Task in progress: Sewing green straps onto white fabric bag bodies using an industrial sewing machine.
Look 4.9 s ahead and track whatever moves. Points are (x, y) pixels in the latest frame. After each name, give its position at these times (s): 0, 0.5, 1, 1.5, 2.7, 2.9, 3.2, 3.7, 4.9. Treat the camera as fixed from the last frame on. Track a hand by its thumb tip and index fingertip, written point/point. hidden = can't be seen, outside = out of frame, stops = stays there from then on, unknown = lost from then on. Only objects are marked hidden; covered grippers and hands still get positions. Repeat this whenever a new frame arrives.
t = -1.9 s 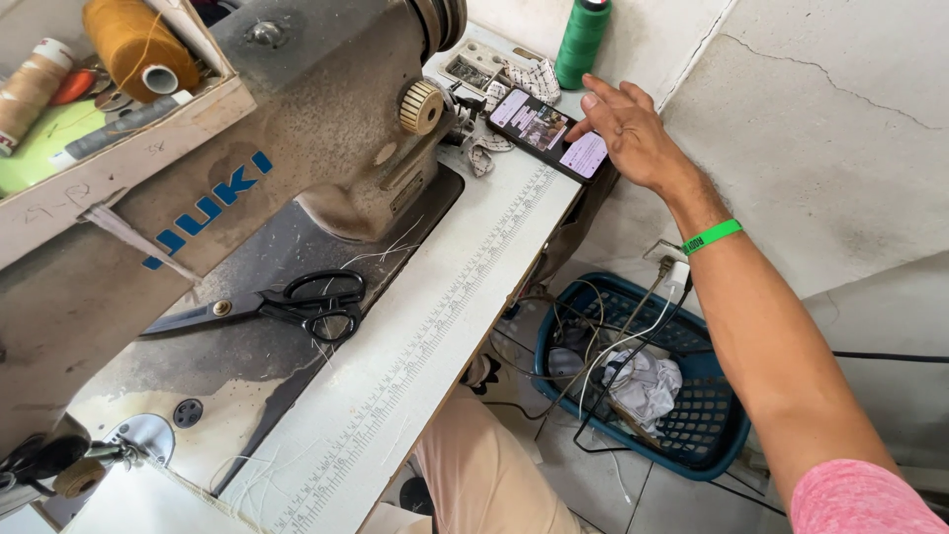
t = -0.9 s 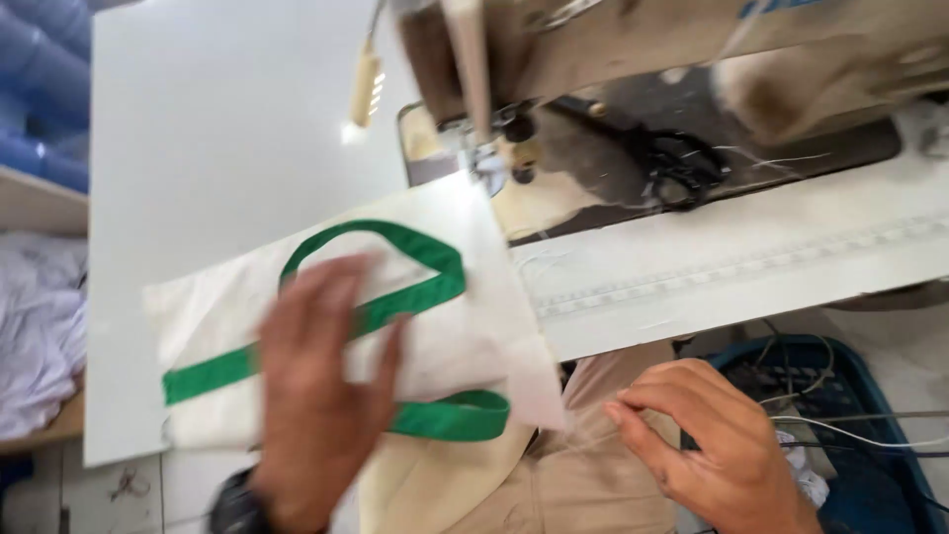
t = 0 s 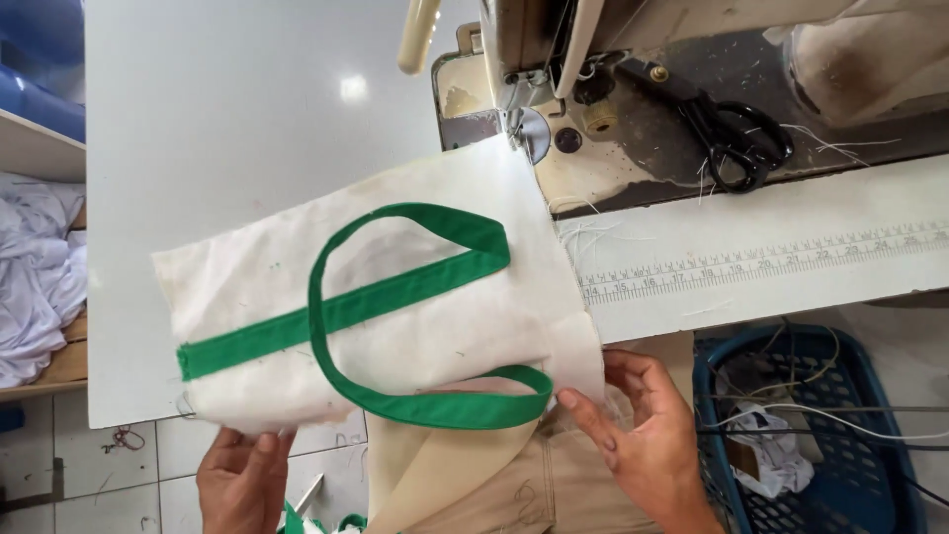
white fabric bag with green straps: (378, 349) (305, 342) (333, 332) (340, 338) (359, 338) (349, 331) (350, 333) (355, 331) (366, 333)
left hand: (267, 438)/(247, 394) (103, 375)/(81, 342) (631, 437)/(583, 330) (555, 410)/(600, 342) (532, 280)/(520, 194) (533, 284)/(526, 193) (534, 285)/(530, 196) (537, 291)/(537, 245) (528, 301)/(524, 313)
right hand: (569, 394)/(601, 360) (519, 417)/(505, 387) (520, 444)/(555, 425) (505, 416)/(502, 402) (548, 434)/(517, 435) (540, 433)/(549, 452) (576, 405)/(570, 370) (558, 412)/(568, 378) (568, 372)/(595, 379)

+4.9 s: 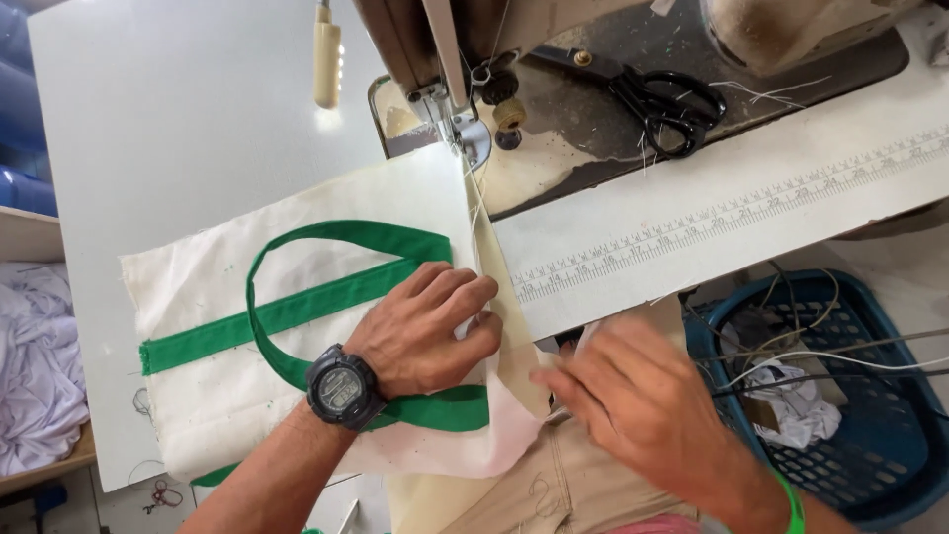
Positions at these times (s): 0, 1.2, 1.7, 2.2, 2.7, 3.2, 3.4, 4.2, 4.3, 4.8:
white fabric bag with green straps: (338, 371) (329, 351) (331, 329) (327, 320) (315, 297) (316, 292) (318, 298) (319, 296) (314, 291) (307, 275)
left hand: (486, 313)/(485, 325) (486, 283)/(492, 236) (488, 266)/(492, 220) (475, 230)/(479, 186) (465, 209)/(469, 173) (475, 302)/(477, 297) (503, 336)/(479, 316) (510, 345)/(496, 267) (510, 345)/(497, 266) (504, 332)/(489, 254)
right hand: (538, 375)/(565, 377) (526, 365)/(514, 328) (525, 349)/(514, 313) (516, 313)/(503, 273) (502, 291)/(495, 252) (534, 358)/(541, 355) (538, 368)/(542, 358) (541, 385)/(534, 360) (539, 386)/(529, 356) (528, 387)/(523, 341)

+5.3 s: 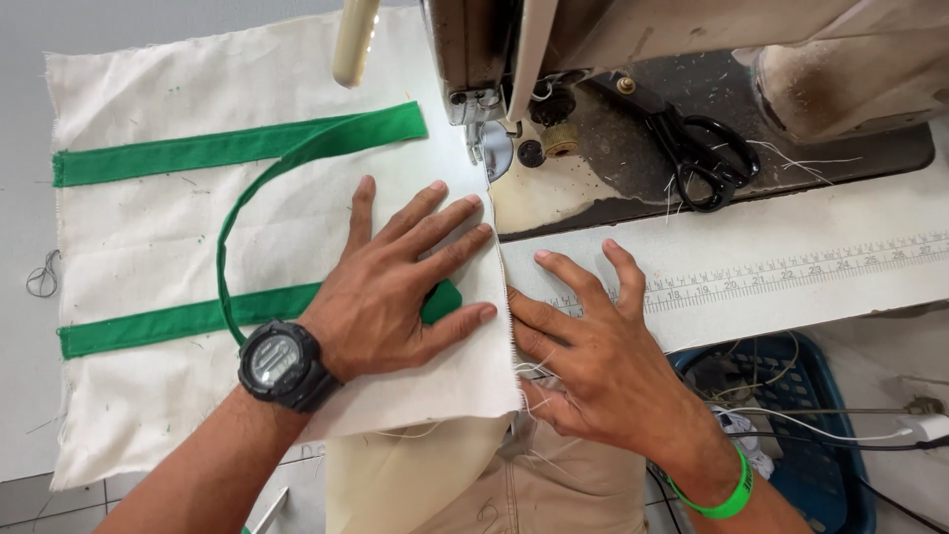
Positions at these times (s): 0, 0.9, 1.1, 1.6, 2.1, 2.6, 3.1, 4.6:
white fabric bag with green straps: (279, 223) (282, 215) (280, 206) (287, 203) (290, 206) (291, 200) (284, 200) (290, 194)
left hand: (489, 312)/(490, 230) (491, 379)/(480, 376) (498, 374)/(493, 372) (500, 373)/(496, 379) (497, 385)/(501, 368) (485, 322)/(486, 280) (494, 348)/(494, 318) (495, 322)/(485, 275)
right hand: (505, 379)/(504, 326) (550, 378)/(524, 369) (541, 393)/(531, 375) (541, 391)/(536, 382) (544, 391)/(527, 380) (539, 400)/(515, 381) (535, 396)/(515, 380) (528, 400)/(520, 373)

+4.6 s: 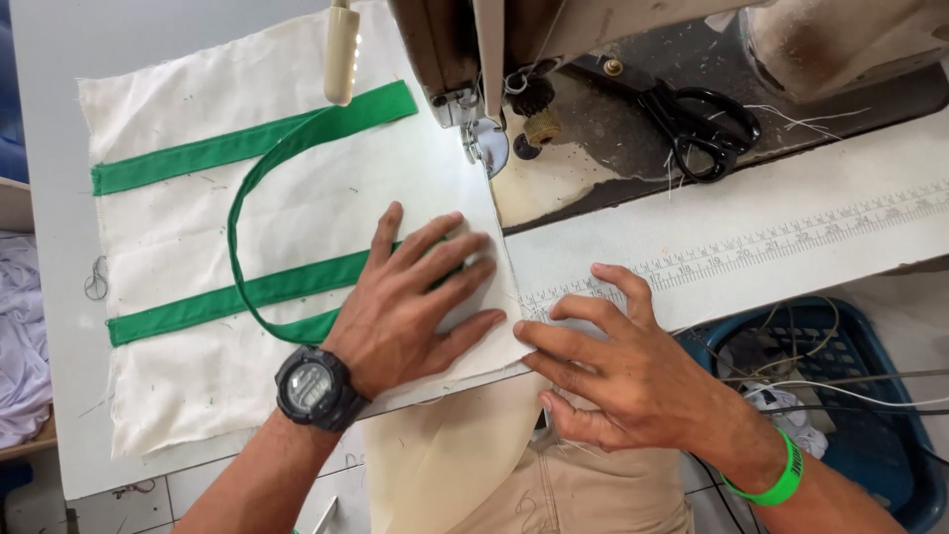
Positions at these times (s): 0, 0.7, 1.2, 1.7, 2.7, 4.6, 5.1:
white fabric bag with green straps: (297, 212) (289, 183) (276, 153) (266, 115) (258, 99) (232, 46) (234, 50)
left hand: (502, 313)/(488, 269) (494, 282)/(484, 241) (481, 245)/(476, 205) (469, 208)/(464, 169) (471, 255)/(478, 223) (442, 173)/(449, 140) (299, 80)/(269, 25)
right hand: (541, 386)/(532, 360) (527, 361)/(521, 322) (510, 331)/(512, 283) (500, 288)/(504, 240) (507, 260)/(497, 224) unknown

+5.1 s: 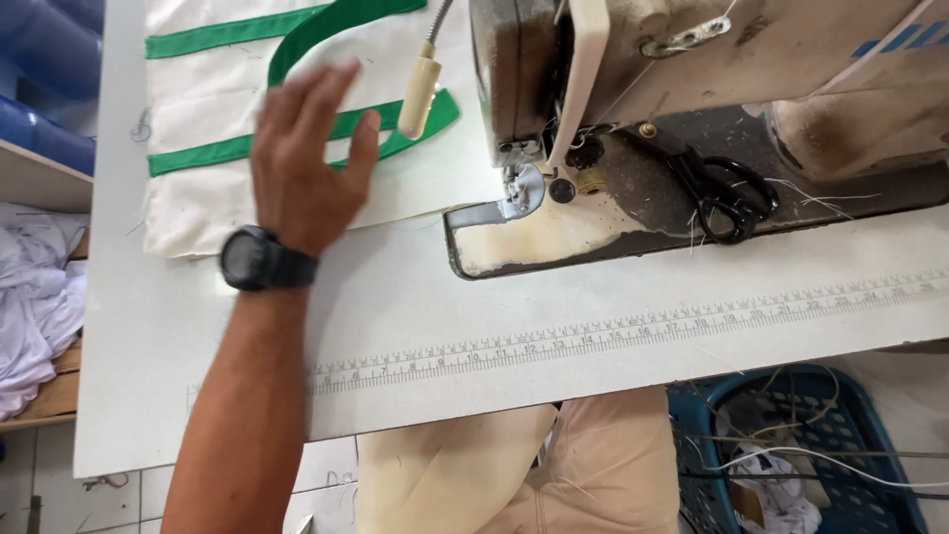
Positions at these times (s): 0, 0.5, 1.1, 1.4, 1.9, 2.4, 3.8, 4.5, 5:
white fabric bag with green straps: (319, 82) (277, 359) (325, 390) (332, 393) (330, 374) (337, 375) (339, 374) (333, 351) (336, 307)
left hand: (369, 113)/(355, 64) (411, 356)/(324, 401) (515, 315)/(504, 241) (524, 310)/(506, 230) (522, 307)/(508, 230) (523, 277)/(507, 194) (537, 401)/(522, 336) (527, 406)/(517, 330) (523, 378)/(513, 307)

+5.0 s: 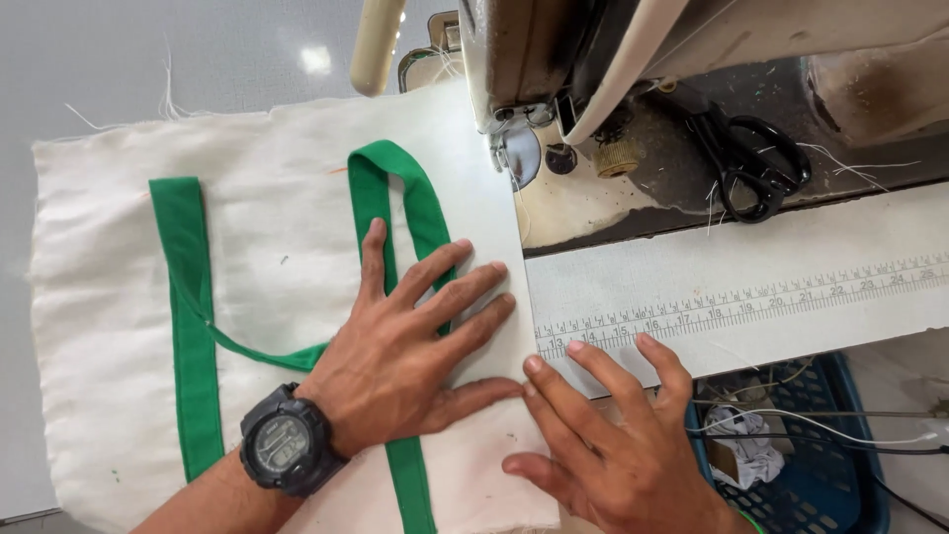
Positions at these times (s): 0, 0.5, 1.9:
white fabric bag with green straps: (285, 319) (284, 262) (285, 252)
left hand: (520, 391)/(508, 305) (506, 307)/(500, 225) (545, 401)/(528, 351)
right hand: (498, 461)/(526, 398) (486, 364)/(519, 310) (549, 437)/(556, 403)

